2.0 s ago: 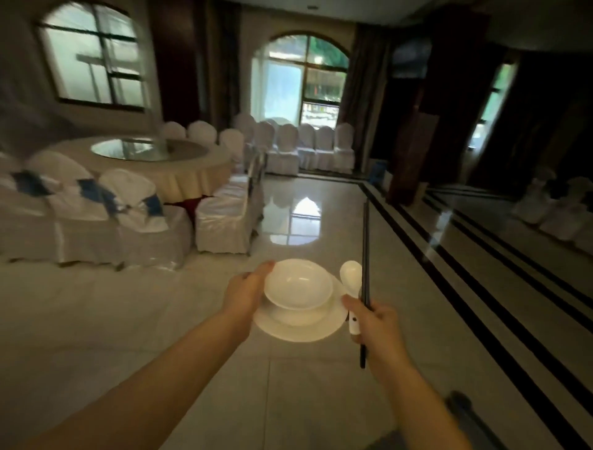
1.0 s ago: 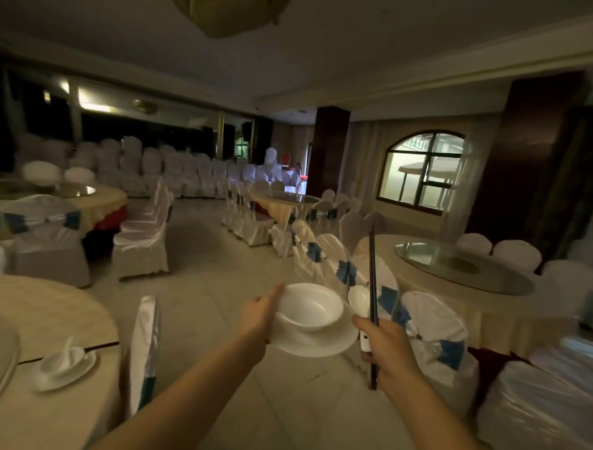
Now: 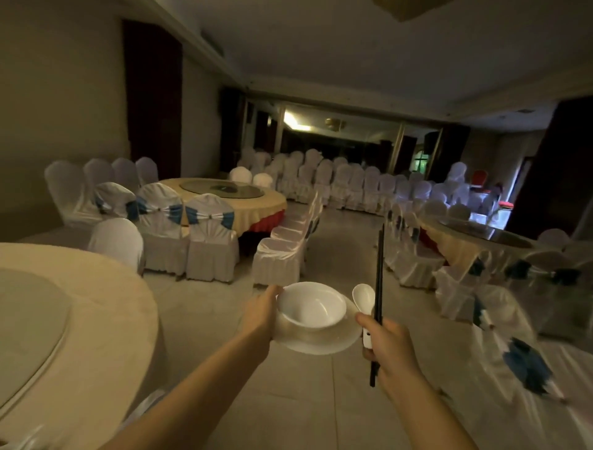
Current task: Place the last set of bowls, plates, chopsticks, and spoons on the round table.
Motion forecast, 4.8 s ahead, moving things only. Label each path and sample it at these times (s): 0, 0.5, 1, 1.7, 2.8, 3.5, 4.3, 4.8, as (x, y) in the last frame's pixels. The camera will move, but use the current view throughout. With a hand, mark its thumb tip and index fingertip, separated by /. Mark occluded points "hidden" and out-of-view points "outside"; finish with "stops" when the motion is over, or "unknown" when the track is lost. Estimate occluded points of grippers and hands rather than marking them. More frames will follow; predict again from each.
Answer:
white plate with bowl: (314, 316) (266, 238) (222, 208) (149, 193) (83, 224) (71, 248) stops
white ceramic spoon: (365, 309) (291, 227) (240, 197) (163, 179) (71, 214) (45, 247) (36, 245) (62, 244)
pair of black chopsticks: (378, 304) (297, 224) (243, 196) (163, 180) (64, 215) (43, 251) (35, 249) (40, 241)
left hand: (281, 289)/(287, 296) (246, 224)/(247, 230) (209, 196)/(210, 200) (136, 183)/(137, 188) (77, 228)/(81, 235) (67, 256)/(79, 257) (72, 261)/(82, 257) (76, 260)/(74, 265)
right hand: (356, 319)/(353, 325) (288, 233)/(288, 237) (238, 202)/(238, 207) (161, 185)/(161, 187) (75, 220)/(80, 221) (56, 250)/(60, 252) (45, 249)/(53, 250) (55, 242)/(57, 244)

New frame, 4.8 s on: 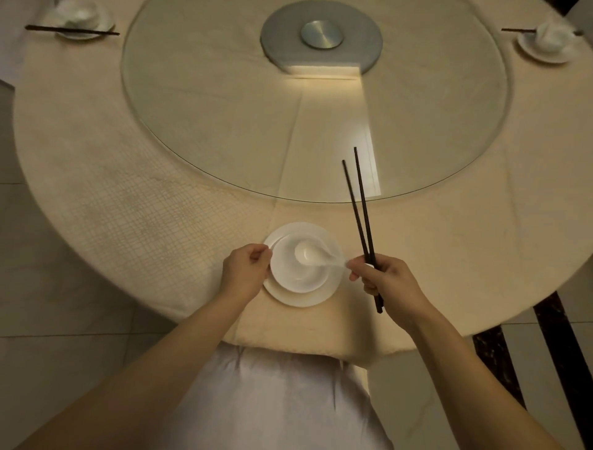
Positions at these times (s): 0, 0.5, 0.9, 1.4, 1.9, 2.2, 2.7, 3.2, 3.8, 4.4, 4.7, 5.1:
pair of black chopsticks: (365, 232) (356, 241) (357, 242) (380, 269) (364, 281) (348, 281) (330, 284) (327, 283) (325, 285) (324, 285) (325, 282) (324, 279)
left hand: (267, 250)/(267, 247) (271, 249)/(277, 249) (271, 245)/(278, 247) (294, 276)/(295, 286) (348, 338)/(347, 332) (336, 342)/(339, 335) (324, 339)/(327, 336) (324, 333)/(321, 329) (322, 328)/(323, 320) (321, 327)/(327, 333) (322, 324)/(329, 331) (324, 320)/(331, 327)
right hand: (350, 263)/(349, 270) (336, 261)/(341, 271) (337, 259)/(344, 272) (369, 283)/(358, 284) (349, 293)/(337, 300) (334, 300)/(324, 310) (329, 316)/(327, 321) (329, 318)/(325, 323) (326, 316)/(323, 314) (325, 317)/(323, 315) (326, 314)/(323, 312) (327, 310)/(324, 310)

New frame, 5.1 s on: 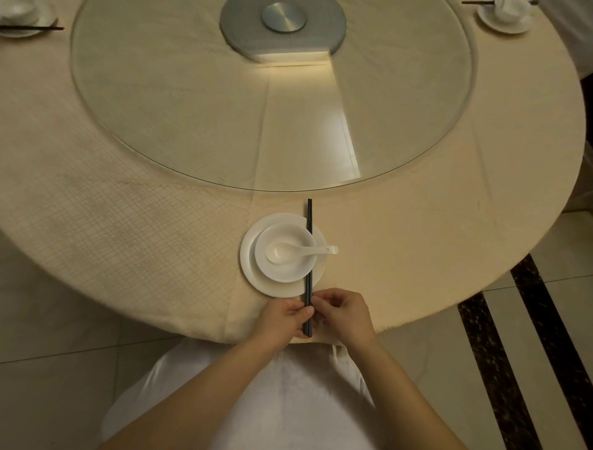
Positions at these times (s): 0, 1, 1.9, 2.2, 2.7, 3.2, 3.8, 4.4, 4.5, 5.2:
pair of black chopsticks: (309, 268) (297, 288) stops
left hand: (311, 309)/(319, 315) (260, 290)/(249, 303) outside outside (235, 208)/(225, 189) (236, 253)/(230, 241) (238, 259)/(242, 269) (238, 257)/(231, 243) (235, 251)/(228, 234) (242, 199)/(227, 171)
right hand: (314, 299)/(311, 299) (332, 272)/(345, 283) unknown

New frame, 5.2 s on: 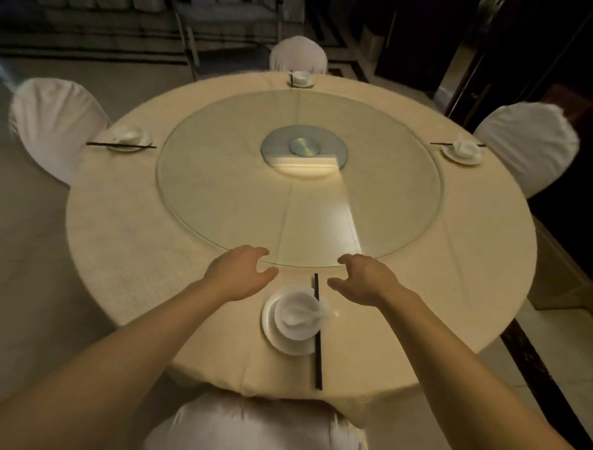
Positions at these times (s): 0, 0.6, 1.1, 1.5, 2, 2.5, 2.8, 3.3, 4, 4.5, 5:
left hand: (278, 266)/(268, 248) (74, 119)/(62, 98) outside outside outside outside/(10, 1) (20, 25)/(46, 22) (83, 28)/(105, 29) (115, 84)/(132, 89) (134, 114)/(147, 118) (138, 122)/(147, 129)
right hand: (330, 276)/(340, 258) (134, 95)/(165, 52) outside outside outside outside/(31, 6) (18, 32)/(42, 34) (76, 43)/(94, 46) (92, 96)/(104, 105) (103, 147)/(112, 154) (115, 151)/(119, 152)

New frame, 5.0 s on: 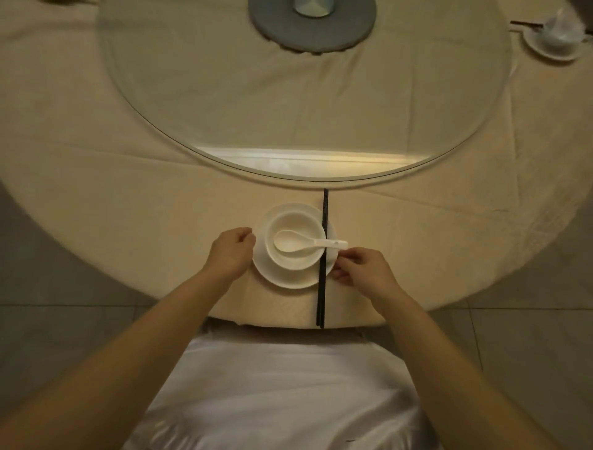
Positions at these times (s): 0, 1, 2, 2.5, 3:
left hand: (250, 235)/(250, 229) (258, 237)/(258, 229) (283, 298)/(282, 310) (280, 296)/(281, 309) (279, 297)/(274, 313)
right hand: (342, 261)/(336, 258) (347, 268)/(343, 264) (331, 290)/(329, 295) (331, 289)/(330, 290) (335, 283)/(332, 290)

